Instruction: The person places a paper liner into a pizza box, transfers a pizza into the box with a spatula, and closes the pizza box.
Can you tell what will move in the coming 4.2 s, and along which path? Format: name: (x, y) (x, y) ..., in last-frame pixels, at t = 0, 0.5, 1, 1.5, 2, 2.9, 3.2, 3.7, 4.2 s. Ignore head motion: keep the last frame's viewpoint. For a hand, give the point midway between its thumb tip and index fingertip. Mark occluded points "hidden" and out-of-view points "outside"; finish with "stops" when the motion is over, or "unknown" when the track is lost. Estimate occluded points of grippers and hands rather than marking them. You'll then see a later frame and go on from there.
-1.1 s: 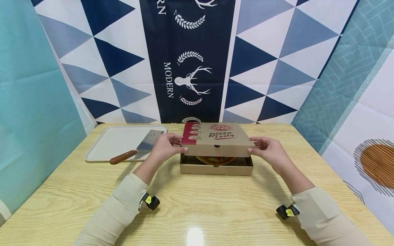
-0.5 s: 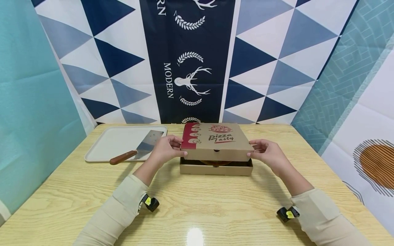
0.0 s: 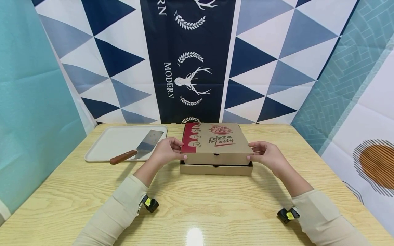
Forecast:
left hand: (192, 151) (191, 151) (191, 147) (199, 150) (200, 154) (199, 157) (199, 159) (199, 160) unknown
right hand: (254, 151) (254, 152) (253, 148) (246, 149) (245, 152) (246, 156) stops

